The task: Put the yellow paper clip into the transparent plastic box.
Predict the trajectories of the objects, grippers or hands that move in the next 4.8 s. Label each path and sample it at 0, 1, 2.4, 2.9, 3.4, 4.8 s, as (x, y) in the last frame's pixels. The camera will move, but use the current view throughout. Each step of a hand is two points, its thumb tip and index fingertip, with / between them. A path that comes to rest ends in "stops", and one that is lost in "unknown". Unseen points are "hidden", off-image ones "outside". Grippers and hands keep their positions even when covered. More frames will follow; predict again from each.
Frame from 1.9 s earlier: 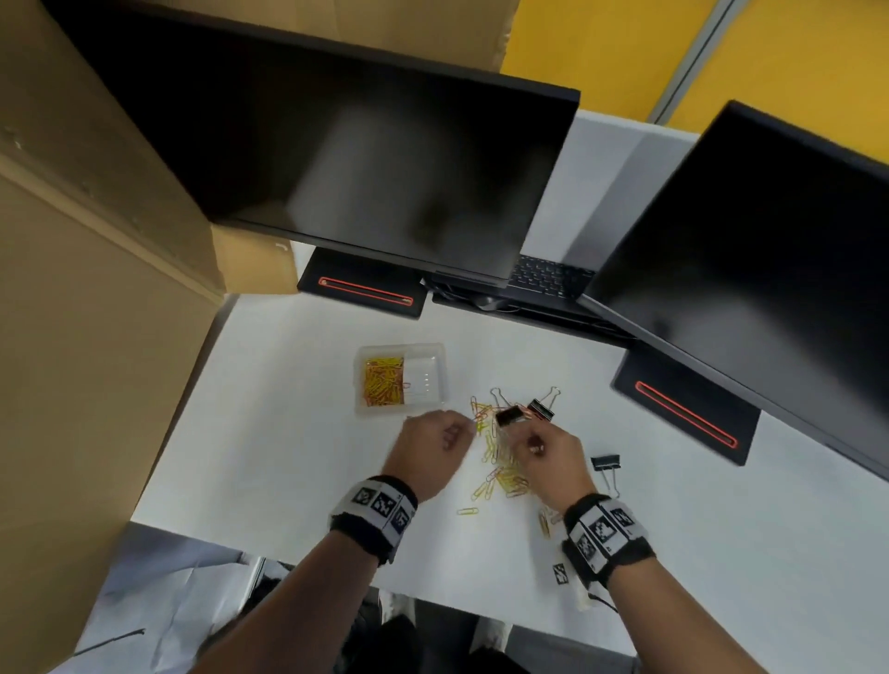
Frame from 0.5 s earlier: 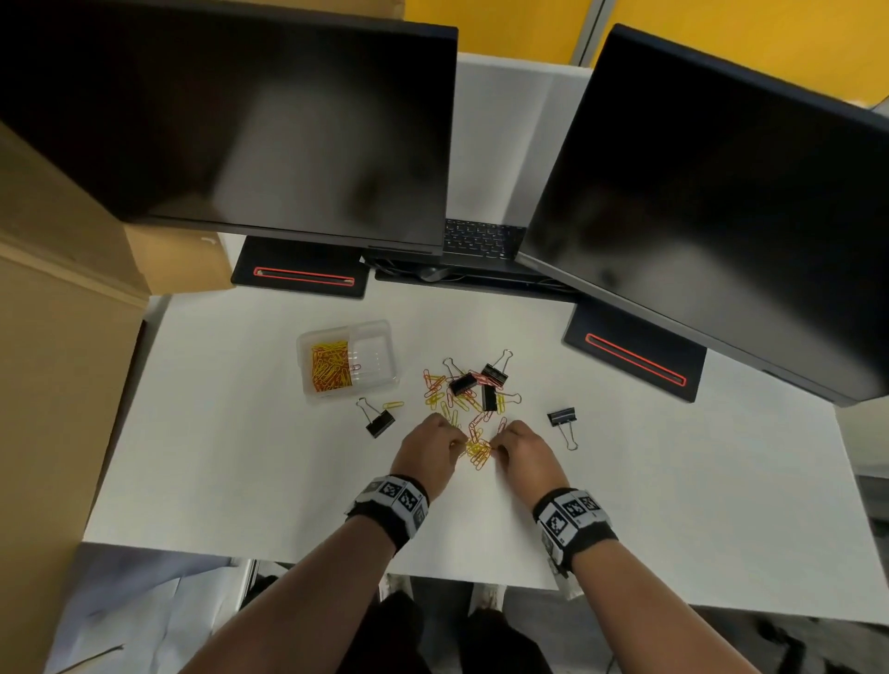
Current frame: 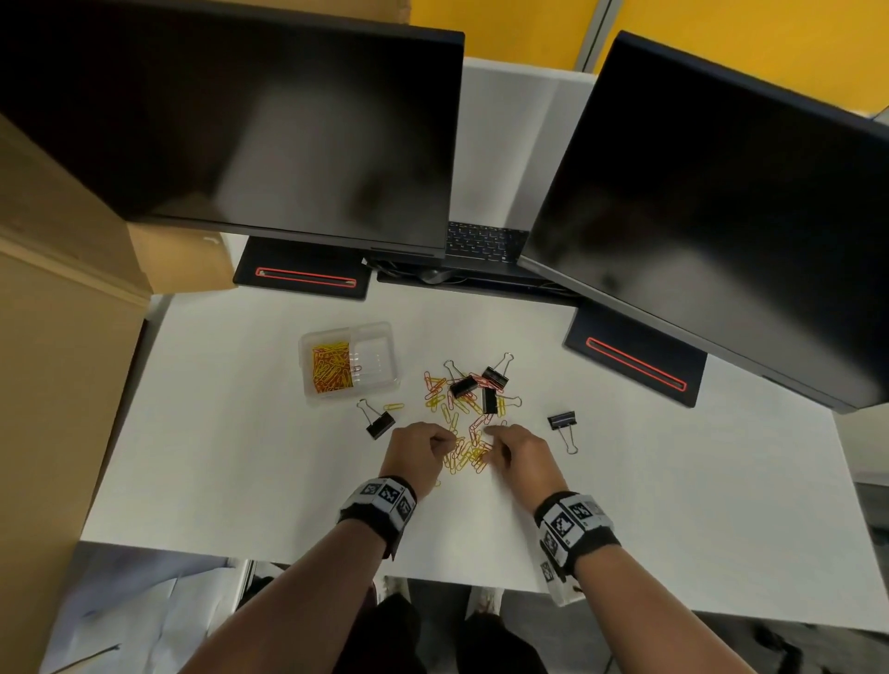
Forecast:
yellow paper clips: (454, 443) (359, 378) hidden hidden hidden hidden
bunch of yellow and red paper clips: (468, 452) hidden (451, 435) (465, 447) (469, 445) hidden
left hand: (449, 444)/(453, 440) (360, 383)/(360, 380) (435, 440)/(445, 405) (430, 497)/(430, 444) (469, 471)/(454, 415) (320, 354)/(317, 348)
right hand: (487, 451)/(485, 429) (406, 386)/(407, 381) (476, 465)/(459, 435) (510, 483)/(503, 470) (482, 475)/(494, 423) (353, 361)/(348, 357)

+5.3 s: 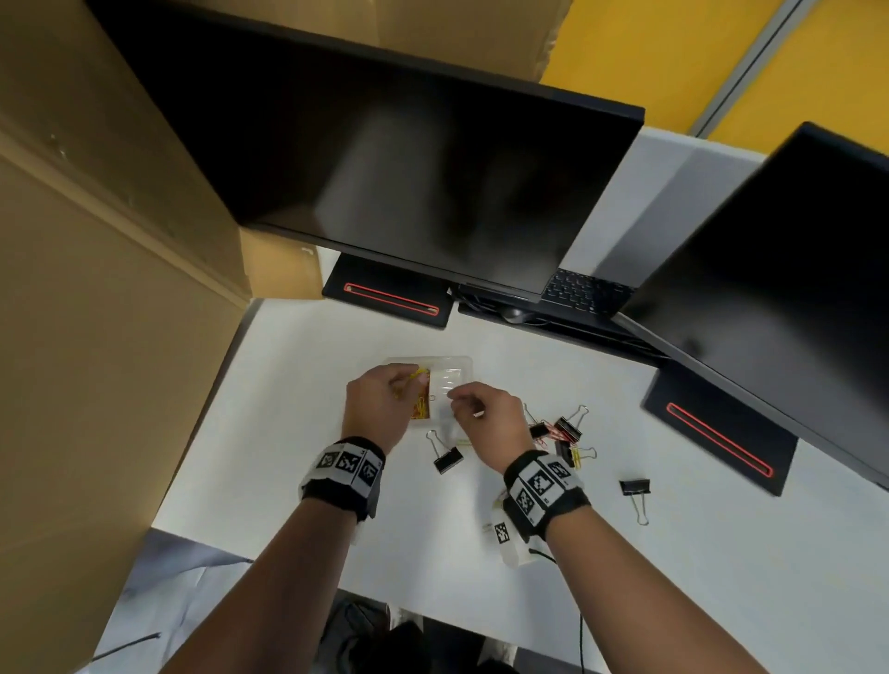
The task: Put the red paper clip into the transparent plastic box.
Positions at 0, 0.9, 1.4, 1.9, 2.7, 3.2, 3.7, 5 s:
black binder clip: (538, 429) (538, 439) (537, 427) (532, 387) (523, 387) stops
black binder clip: (568, 429) (560, 434) (584, 434) (609, 433) stops
black binder clip: (565, 453) (565, 453) (565, 453) (565, 453) (576, 408) stops
left hand: (422, 375)/(416, 370) (536, 442)/(542, 428) (549, 436)/(547, 415) (532, 393)/(541, 377) (464, 463)/(462, 457) (460, 463)/(459, 455) (530, 495)/(528, 460) (532, 517)/(525, 461)
right hand: (464, 404)/(448, 397) (565, 444)/(569, 438) (579, 454)/(594, 443) (616, 441)/(621, 437) (574, 419)/(579, 415) (568, 437)/(563, 424) (554, 492)/(535, 463) (544, 520)/(564, 478)

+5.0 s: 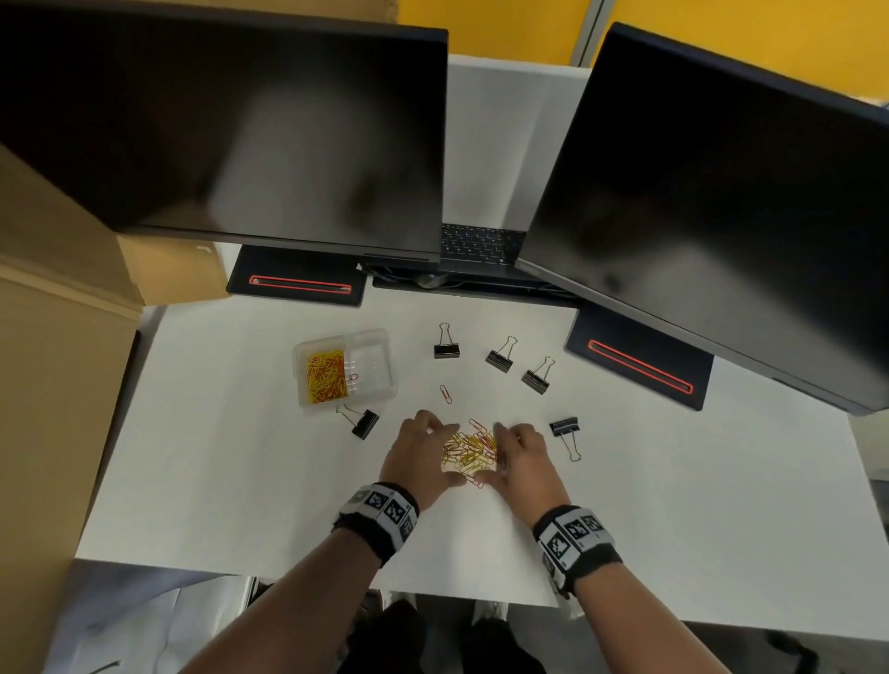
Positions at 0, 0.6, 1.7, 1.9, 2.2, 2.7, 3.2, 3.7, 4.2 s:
bunch of yellow and red paper clips: (469, 450) (475, 446) (321, 366) (351, 385) (396, 413) (467, 457) (464, 443) (467, 443) (429, 398)
left hand: (466, 473)/(455, 421) (454, 437)/(458, 430) (306, 358)/(309, 348) (297, 353)/(305, 340) (388, 392)/(401, 381) (422, 499)/(418, 428) (458, 457)/(453, 427) (450, 447)/(452, 438) (407, 414)/(405, 408)
right hand: (478, 475)/(496, 430) (504, 445)/(494, 449) (329, 372)/(322, 363) (351, 382)/(340, 372) (460, 416)/(430, 409) (509, 487)/(511, 434) (474, 462)/(479, 435) (487, 449)/(477, 442) (443, 405)/(444, 392)

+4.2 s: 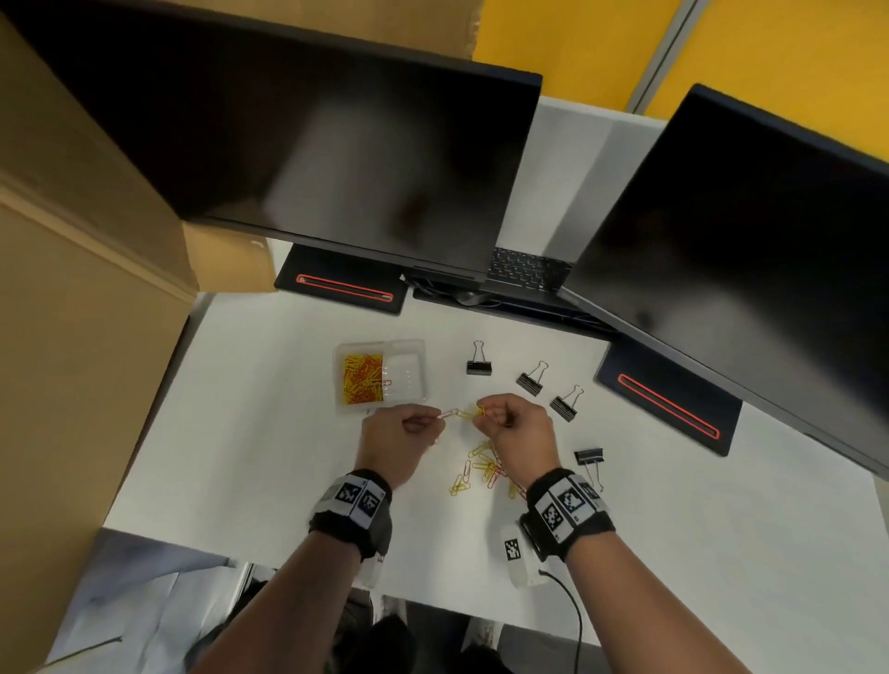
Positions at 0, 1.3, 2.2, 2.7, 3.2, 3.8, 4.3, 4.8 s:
bunch of yellow and red paper clips: (465, 413) (491, 467) (492, 467) (499, 464) (436, 406) (363, 376) hidden hidden
left hand: (442, 425)/(441, 419) (483, 471)/(484, 443) (488, 465)/(489, 456) (484, 461)/(489, 456) (425, 414)/(429, 407) (351, 382)/(349, 359) (481, 461)/(478, 433) (485, 494)/(477, 426)
right hand: (478, 420)/(480, 408) (517, 480)/(489, 440) (507, 472)/(499, 468) (513, 470)/(505, 466) (454, 412)/(448, 409) (402, 377)/(391, 362) (520, 467)/(497, 437) (520, 494)/(519, 440)

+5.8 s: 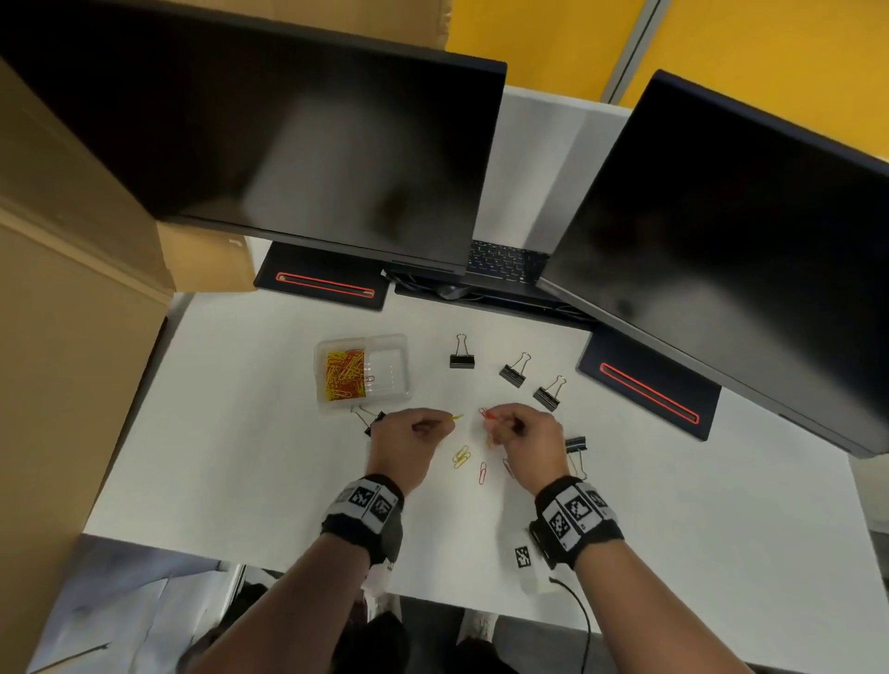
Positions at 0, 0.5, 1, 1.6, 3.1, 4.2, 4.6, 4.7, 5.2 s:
yellow paper clips: (453, 417) (339, 361) hidden hidden hidden hidden hidden hidden hidden
red paper clips: (488, 416) (357, 363) hidden hidden hidden hidden hidden hidden hidden
yellow paper clips: hidden hidden hidden (462, 454) (463, 451) (437, 461) hidden hidden hidden
left hand: (451, 426)/(451, 421) (336, 355)/(334, 352) (352, 351)/(357, 356) (467, 452)/(456, 444) (470, 446)/(453, 440) (443, 448)/(453, 454) (431, 423)/(444, 449) (429, 422)/(447, 450) (436, 428)/(452, 453)
right hand: (490, 424)/(489, 420) (363, 367)/(359, 363) (396, 381)/(383, 371) (506, 463)/(518, 460) (490, 435)/(494, 444) (491, 488)/(491, 481) (476, 473)/(498, 468) (476, 470)/(495, 472) (479, 480)/(485, 476)

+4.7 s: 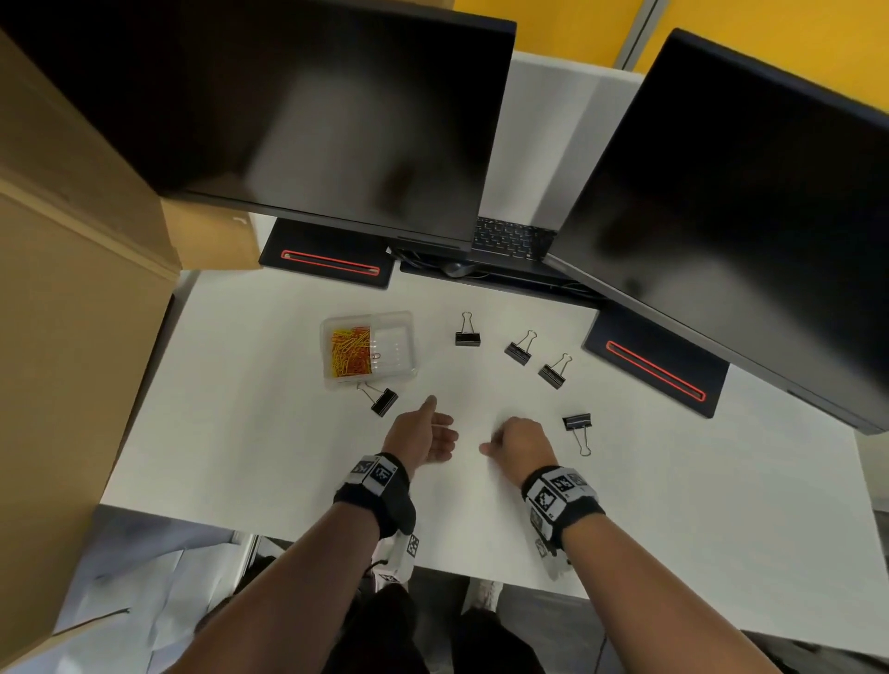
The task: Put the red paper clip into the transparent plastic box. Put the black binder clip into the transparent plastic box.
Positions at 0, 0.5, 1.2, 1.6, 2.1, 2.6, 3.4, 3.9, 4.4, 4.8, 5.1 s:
black binder clip: (383, 402) (383, 402) (383, 402) (383, 402) (383, 402) (383, 402) (387, 399) (390, 406) (390, 406) (407, 422) (392, 351)
red paper clip: (492, 441) (479, 450) (480, 450) (470, 434) (457, 412) (443, 389) (446, 384) (448, 382) (404, 364) hidden hidden
left hand: (434, 397)/(452, 425) (440, 403)/(456, 428) (441, 406)/(457, 431) (372, 365)/(403, 384) (300, 306)/(330, 326) (420, 400)/(422, 408) (402, 412)/(386, 393) (395, 409)/(390, 399) (396, 410)/(391, 399) (416, 426)/(412, 416) (402, 359)/(395, 348)
right hand: (481, 445)/(499, 447) (483, 454)/(489, 450) (485, 460)/(489, 463) (443, 386)/(434, 385) (362, 307)/(356, 319) (480, 411)/(478, 407) (450, 402)/(453, 403) (461, 385)/(456, 379) (417, 366)/(419, 365) (450, 334)/(443, 323) (472, 353)/(458, 339)

